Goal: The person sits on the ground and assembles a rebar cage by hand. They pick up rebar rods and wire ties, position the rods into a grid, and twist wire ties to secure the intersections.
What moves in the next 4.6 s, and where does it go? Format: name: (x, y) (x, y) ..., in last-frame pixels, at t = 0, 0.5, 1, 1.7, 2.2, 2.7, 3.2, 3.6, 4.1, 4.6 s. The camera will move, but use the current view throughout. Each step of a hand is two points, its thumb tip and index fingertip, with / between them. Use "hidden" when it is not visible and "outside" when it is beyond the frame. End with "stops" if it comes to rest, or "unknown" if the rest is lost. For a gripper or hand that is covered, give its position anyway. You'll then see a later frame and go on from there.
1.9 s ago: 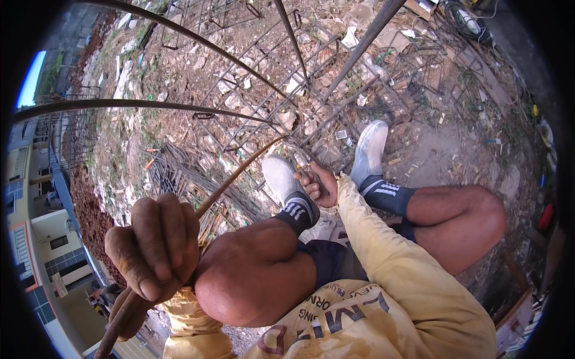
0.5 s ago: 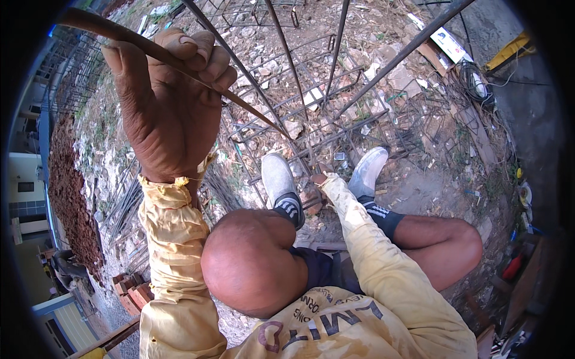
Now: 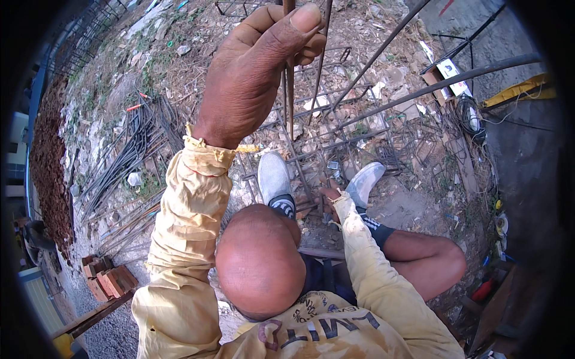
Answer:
steel tying pincers: (325, 182) (332, 189) (340, 180) (367, 177) (399, 172) (416, 170) (423, 172) (400, 156) (455, 137) (446, 176)
gray L-shaped rebar rod: hidden hidden hidden hidden (175, 216) (180, 228) (150, 232) (132, 217) (371, 233) (413, 341)
rusty brown rebar rod: (290, 79) outside stops
left hand: (294, 11)/(321, 14) (205, 170)/(211, 169) (253, 225)/(257, 230) (208, 219)/(200, 222) (199, 192)/(189, 196) (178, 217)/(191, 226) (122, 230)/(139, 236) (37, 212)/(45, 214) unknown
right hand: (320, 191)/(321, 181) (332, 182)/(331, 175) (338, 176)/(339, 169) (362, 169)/(360, 166) (402, 175)/(399, 174) (419, 175)/(418, 175) (423, 178)/(422, 175) (407, 175)/(404, 173) unknown

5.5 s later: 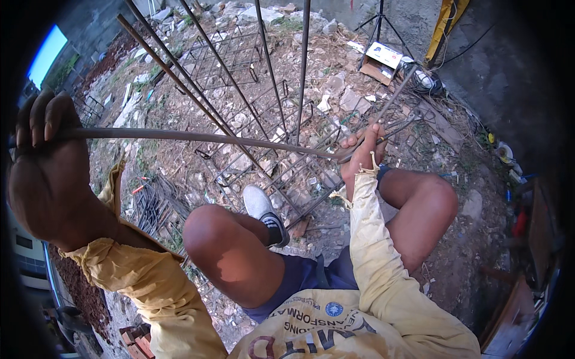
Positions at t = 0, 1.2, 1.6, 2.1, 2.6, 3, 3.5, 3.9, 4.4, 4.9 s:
steel tying pincers: (377, 139) (355, 173) (356, 176) (358, 169) (355, 170) (355, 172) (352, 170) (349, 170) (351, 170) (353, 173)
gray L-shaped rebar rod: (198, 137) hidden (422, 82) (425, 79) (409, 99) (409, 106) (403, 90) (387, 75) (352, 63) (306, 78)
right hand: (375, 126)/(371, 122) (350, 167)/(349, 167) (353, 167)/(349, 168) (350, 165)/(347, 165) (346, 164)/(345, 165) (345, 166)/(343, 166) (342, 165)/(336, 169) (336, 169)/(334, 170) (337, 169)/(335, 173) (340, 170)/(339, 171)

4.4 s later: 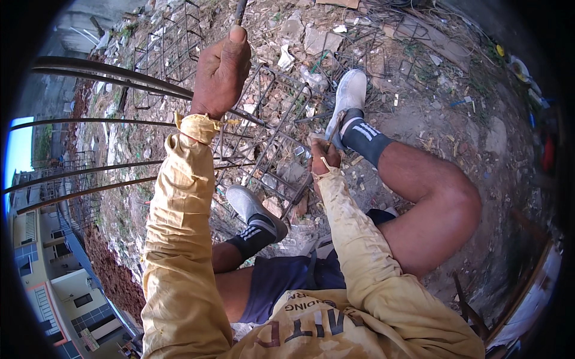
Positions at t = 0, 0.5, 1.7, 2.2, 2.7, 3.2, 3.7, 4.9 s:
steel tying pincers: (332, 136) (335, 140) (347, 133) (339, 132) (342, 139) (338, 137) (311, 162) (287, 165)
gray L-shaped rebar rod: (237, 25) (180, 96) (143, 154) (148, 145) (169, 129) (153, 129) (158, 125) (152, 129)
left hand: (233, 30)/(240, 66) (169, 102)/(205, 117) (133, 151)/(159, 154) (143, 140)/(170, 148) (166, 118)/(187, 131) (148, 122)/(173, 129) (154, 121)/(184, 126) (141, 120)/(172, 128)
right hand: (313, 141)/(313, 144) (317, 141)/(317, 141) (332, 138)/(333, 134) (327, 141)/(329, 133) (329, 142)/(331, 137) (325, 139)/(324, 134) (291, 162)/(289, 153) (271, 175)/(271, 168)

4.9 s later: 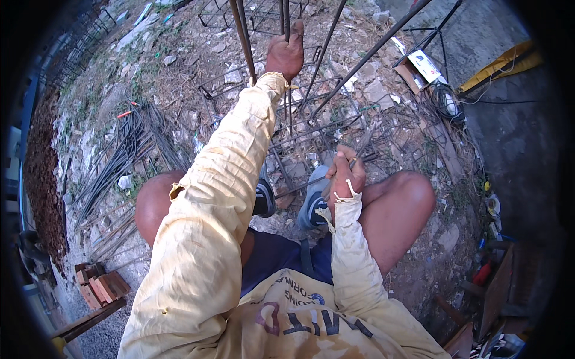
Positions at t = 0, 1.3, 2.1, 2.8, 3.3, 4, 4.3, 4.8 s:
steel tying pincers: (358, 154) (389, 59) (390, 54) (384, 59) (381, 59) (428, 81) (457, 125) (456, 136)
gray L-shaped rebar rod: (287, 38) (251, 34) (243, 23) (279, 34) (277, 38) (296, 38) (295, 37) (292, 37)
left hand: (300, 24)/(293, 54) (263, 40)/(256, 37) (254, 29)/(248, 33) (288, 20)/(291, 47) (283, 22)/(289, 49) (300, 29)/(302, 46) (302, 25)/(303, 42) (299, 24)/(300, 44)
right hand: (342, 153)/(339, 148) (403, 51)/(374, 53) (400, 58)/(369, 62) (396, 41)/(370, 48) (400, 38)/(374, 47) (429, 65)/(418, 62) (466, 109)/(451, 106) (461, 127)/(440, 123)

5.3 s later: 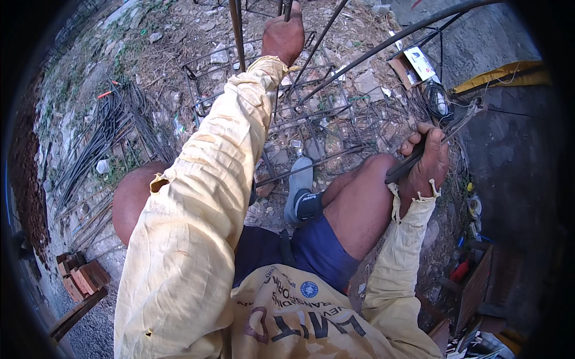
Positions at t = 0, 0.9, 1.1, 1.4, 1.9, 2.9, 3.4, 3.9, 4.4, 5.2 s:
steel tying pincers: (440, 142) (433, 165) (432, 163) (439, 164) (417, 31) (354, 10) (352, 15) outside outside outside
gray L-shaped rebar rod: (287, 18) (284, 18) (282, 19) (284, 18) (294, 22) (289, 51) (287, 51) outside outside outside
thin tie wire: hidden hidden hidden hidden hidden hidden (178, 178) (120, 198) (205, 2) hidden
left hand: (298, 14)/(288, 23) (290, 6)/(291, 28) (292, 5)/(291, 27) (293, 5)/(290, 28) (311, 15)/(303, 37) (163, 168)/(165, 175) (194, 171)/(190, 173) (121, 194)/(136, 196) (270, 52)/(265, 37) (290, 77)/(292, 51)
right hand: (438, 130)/(422, 127) (430, 157)/(415, 154) (431, 157)/(415, 154) (435, 155)/(423, 151) (383, 2)/outside outside outside outside outside outside

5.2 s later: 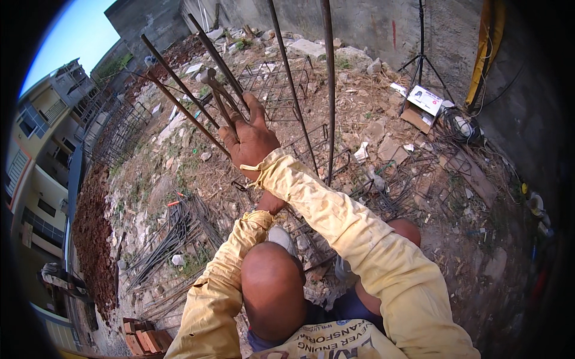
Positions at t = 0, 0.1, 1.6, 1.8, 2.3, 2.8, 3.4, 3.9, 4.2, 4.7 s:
steel tying pincers: (226, 101) (214, 108) (336, 241) (331, 244) (331, 239) (337, 226) (327, 225) stops
gray L-shaped rebar rod: (241, 97) (233, 94) (235, 134) (221, 148) (217, 166) (220, 159) (237, 163) (237, 175) (237, 175) (253, 180)
thin tie wire: (157, 83) (160, 106) (311, 205) (307, 208) (311, 210) stops
left hand: (295, 183)/(291, 162) (294, 185)/(289, 163) (312, 203)/(311, 203) (308, 206)/(308, 205) (309, 210)/(312, 202) (308, 210)/(311, 205) (308, 216)/(309, 208) stops
right hand: (224, 132)/(227, 105) (217, 137)/(216, 106) (328, 245)/(328, 243) (325, 244)/(324, 241) (325, 241)/(325, 238) (331, 228)/(330, 226) (322, 227)/(322, 224) stops

